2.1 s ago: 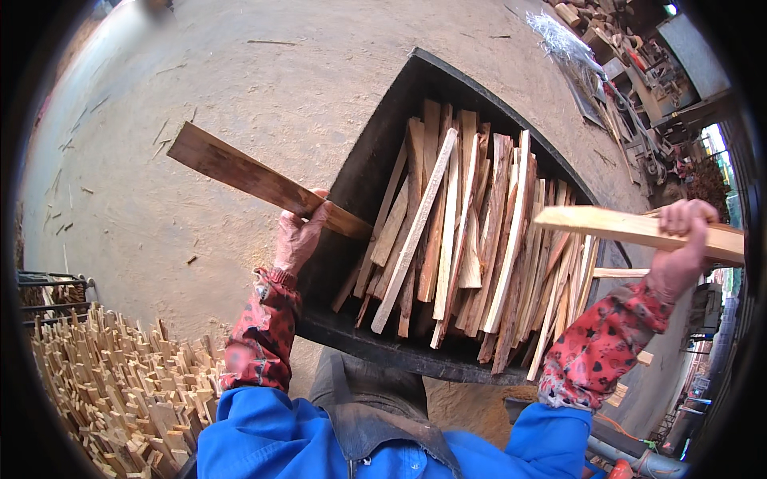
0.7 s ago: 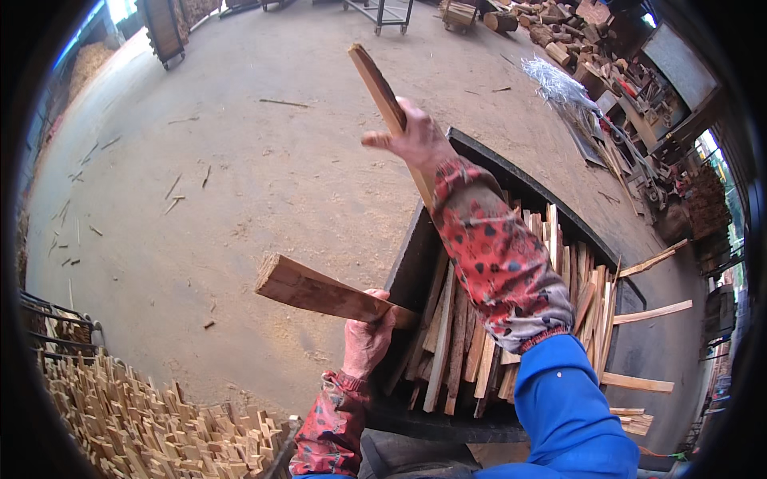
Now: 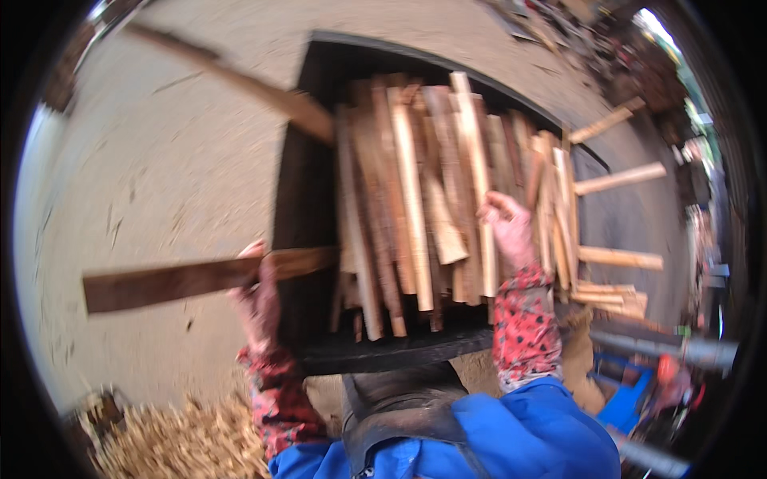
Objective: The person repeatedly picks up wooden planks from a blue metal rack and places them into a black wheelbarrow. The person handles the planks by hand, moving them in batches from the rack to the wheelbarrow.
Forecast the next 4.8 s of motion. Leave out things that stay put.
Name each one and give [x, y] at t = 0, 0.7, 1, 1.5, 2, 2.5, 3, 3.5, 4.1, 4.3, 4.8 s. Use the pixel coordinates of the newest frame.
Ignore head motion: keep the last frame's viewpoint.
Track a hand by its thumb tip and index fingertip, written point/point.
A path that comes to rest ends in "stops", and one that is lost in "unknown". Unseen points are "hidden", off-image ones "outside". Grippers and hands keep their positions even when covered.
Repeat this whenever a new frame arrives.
wide brown plank: [210, 277] [223, 271] [223, 271] [223, 271] [223, 271] [223, 271] [223, 271] [223, 271] [223, 271] [217, 232] [204, 247]
reddish bark-faced plank: hidden [519, 270] [519, 270] [519, 270] [519, 270] [555, 274] [547, 335] [484, 311] [301, 188] [236, 201] [207, 219]
left hand: [268, 259]/[263, 248] [251, 270]/[246, 267] [232, 295]/[214, 290] [355, 357]/[337, 351] [405, 339]/[395, 326] [413, 345]/[406, 331] [555, 344]/[586, 312] [461, 269]/[446, 253] [269, 289]/[235, 282] [277, 244]/[277, 240] [277, 265]/[273, 256]
right hand: [479, 209]/[484, 196] [553, 274]/[567, 269] [553, 263]/[557, 261] [539, 279]/[547, 271] [528, 302]/[527, 297] [571, 337]/[563, 339] [603, 382]/[602, 378] [596, 366]/[613, 340] [253, 124]/[294, 74] [127, 166]/[160, 135] [135, 198]/[152, 181]

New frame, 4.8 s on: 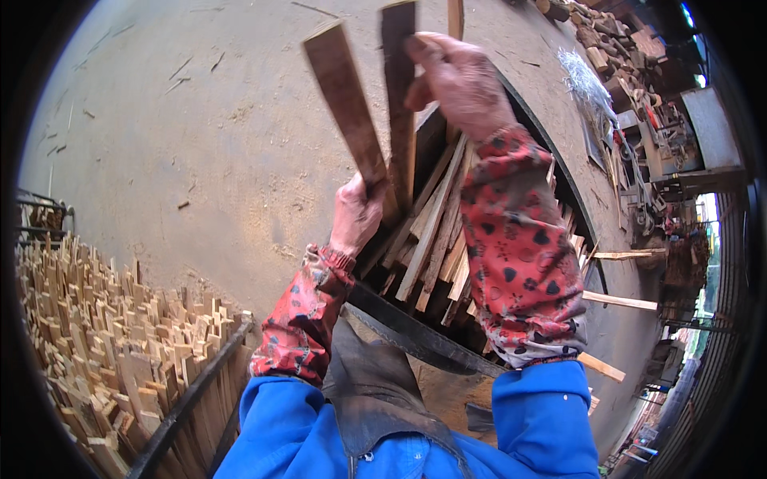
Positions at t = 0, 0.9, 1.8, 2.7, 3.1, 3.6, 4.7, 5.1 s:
wide brown plank: [354, 120] [357, 160] [357, 160] hidden hidden hidden hidden hidden
reddish bark-faced plank: [400, 102] [385, 133] hidden hidden hidden hidden hidden hidden
left hand: [385, 182]/[385, 174] [389, 296]/[395, 281] [437, 444]/[438, 436] [444, 443]/[445, 437] [435, 449]/[437, 441] [455, 464]/[455, 457] outside outside
right hand: [412, 38]/[402, 44] [423, 356]/[425, 350] [352, 441]/[348, 438] [334, 430]/[328, 423] [336, 447]/[330, 441] [360, 460]/[356, 456] outside outside

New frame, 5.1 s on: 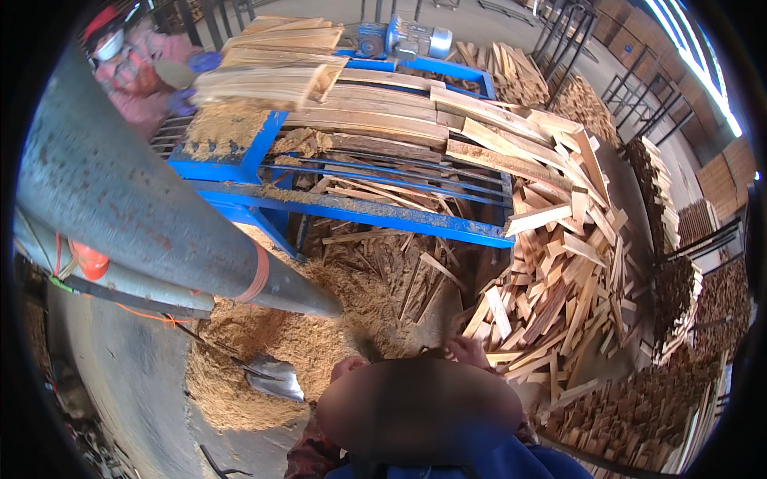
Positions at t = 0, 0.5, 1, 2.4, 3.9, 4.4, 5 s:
long dark bark slab: [366, 146] [366, 146] [360, 146] [398, 185] [418, 220] [418, 207] [418, 200]
left hand: [367, 366]/[363, 364] [347, 361]/[344, 359] [392, 341]/[387, 340] [386, 195]/[399, 196] [425, 200]/[433, 210] [446, 197]/[446, 204] [448, 190]/[444, 193]
right hand: [448, 343]/[445, 345] [441, 172]/[444, 170] [411, 168]/[420, 161] [488, 248]/[488, 239] [570, 170]/[574, 166] [550, 179]/[550, 164] [561, 171]/[564, 163]

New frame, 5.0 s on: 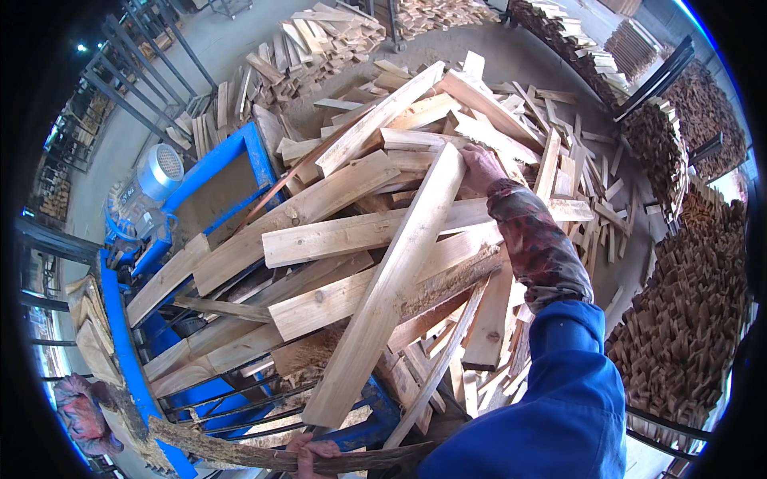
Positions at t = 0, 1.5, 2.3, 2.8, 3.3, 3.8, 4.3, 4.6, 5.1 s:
long dark bark slab: [288, 460] [234, 468] [230, 445] [241, 449] [243, 444] [248, 436] [256, 432] [263, 414] [283, 391]
long narrow edge offcut: hidden [657, 462] [203, 464] [241, 440] [241, 435] [254, 428] [256, 421] [264, 402] [284, 380]
thin wooden strip: [234, 310] [234, 310] [234, 310] [270, 291] [407, 277] [658, 359] [277, 389] [271, 392] [292, 373]
short pale plank: hidden hidden hidden hidden [471, 198] [471, 198] [471, 198] [471, 198] [484, 89]
left hand: [299, 447]/[302, 434] [277, 468]/[287, 451] outside/[285, 448] outside/[297, 442] [309, 478]/[300, 437] outside/[322, 436] [299, 461]/[311, 403] [291, 436]/[302, 388] [317, 411]/[324, 375]

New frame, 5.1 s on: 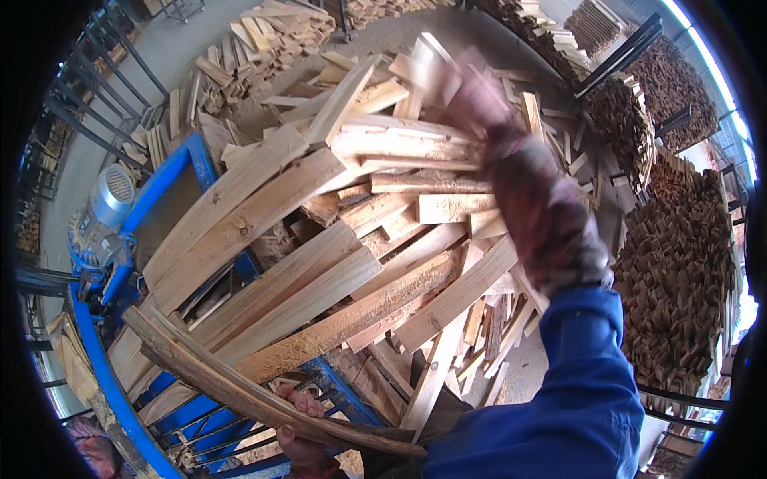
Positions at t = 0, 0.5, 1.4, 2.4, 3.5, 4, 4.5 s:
long dark bark slab: [252, 407] [258, 379] [276, 365] [237, 416] [247, 462] [251, 478] outside
long narrow edge offcut: [252, 396] [259, 368] [279, 353] [232, 399] [234, 446] [244, 468] outside
thin wooden strip: [258, 388] [264, 364] [281, 350] [235, 383] hidden [270, 465] outside
brown bark-covered slat: hidden [525, 155] [514, 251] [489, 187] [214, 466] [241, 470] outside
sawdust-coated plank: [350, 321] [350, 321] [350, 321] [350, 321] [350, 321] [328, 312] [233, 432]
left hand: [288, 425]/[290, 386] [305, 409]/[304, 367] [329, 403]/[329, 362] [310, 444]/[293, 388] outside/[283, 452] outside/[262, 447] outside/[237, 472]
right hand: [449, 76]/[439, 69] [443, 184]/[452, 163] [514, 245]/[505, 235] [533, 210]/[532, 177] outside/[239, 436] [371, 321]/[352, 288] [287, 447]/[272, 422]

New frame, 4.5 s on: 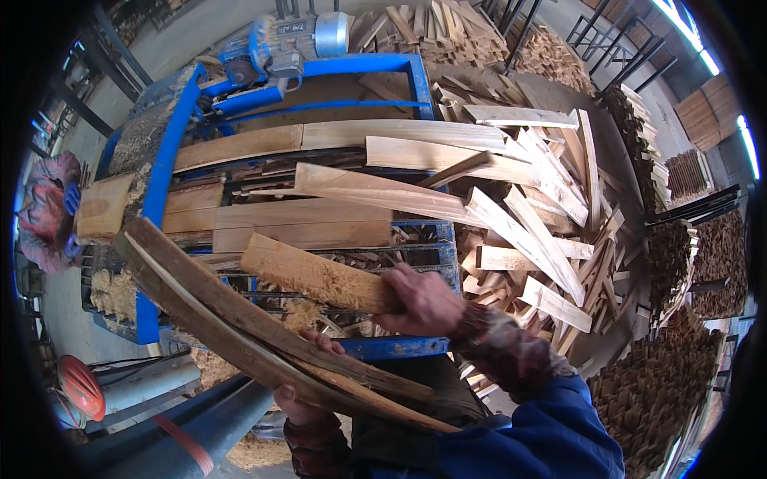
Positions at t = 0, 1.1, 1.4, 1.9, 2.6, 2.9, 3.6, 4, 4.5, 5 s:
long dark bark slab: [258, 362] [266, 351] [283, 348] [299, 319] [244, 377] [232, 384] [221, 379] [228, 364] [237, 381] [263, 372]
long narrow edge offcut: [258, 347] [273, 339] [290, 337] [308, 311] [246, 362] [234, 370] [227, 368] [238, 357] [244, 370] hidden
thin wooden strip: [285, 357] [295, 350] [313, 347] [320, 312] [249, 354] [234, 360] hidden hidden hidden hidden
brown bark-covered slat: [270, 329] [281, 323] [299, 323] [315, 289] [243, 339] [229, 348] [217, 347] hidden hidden hidden
pair of wide pale planks: [303, 225] [303, 225] [415, 215] hidden hidden hidden hidden hidden hidden hidden
rough bark slab: hidden [256, 235] [256, 235] [256, 235] [256, 235] [233, 258] [229, 265] [211, 328] [229, 361] [237, 371]
left hand: [287, 386]/[297, 319] [278, 368]/[290, 316] [301, 366]/[309, 317] [322, 343]/[327, 291] [273, 385]/[270, 345] [261, 396]/[259, 357] [255, 389]/[257, 357] [271, 376]/[269, 348] [281, 394]/[281, 354] [287, 403]/[298, 350]
right hand: [384, 315]/[392, 282] [535, 241]/[555, 212] [474, 253]/[456, 192] [619, 299]/[627, 288] [358, 257]/[361, 226] [324, 241]/[334, 208] [355, 266]/[359, 245] [349, 390]/[340, 357] [363, 421]/[338, 386] [382, 411]/[343, 390]

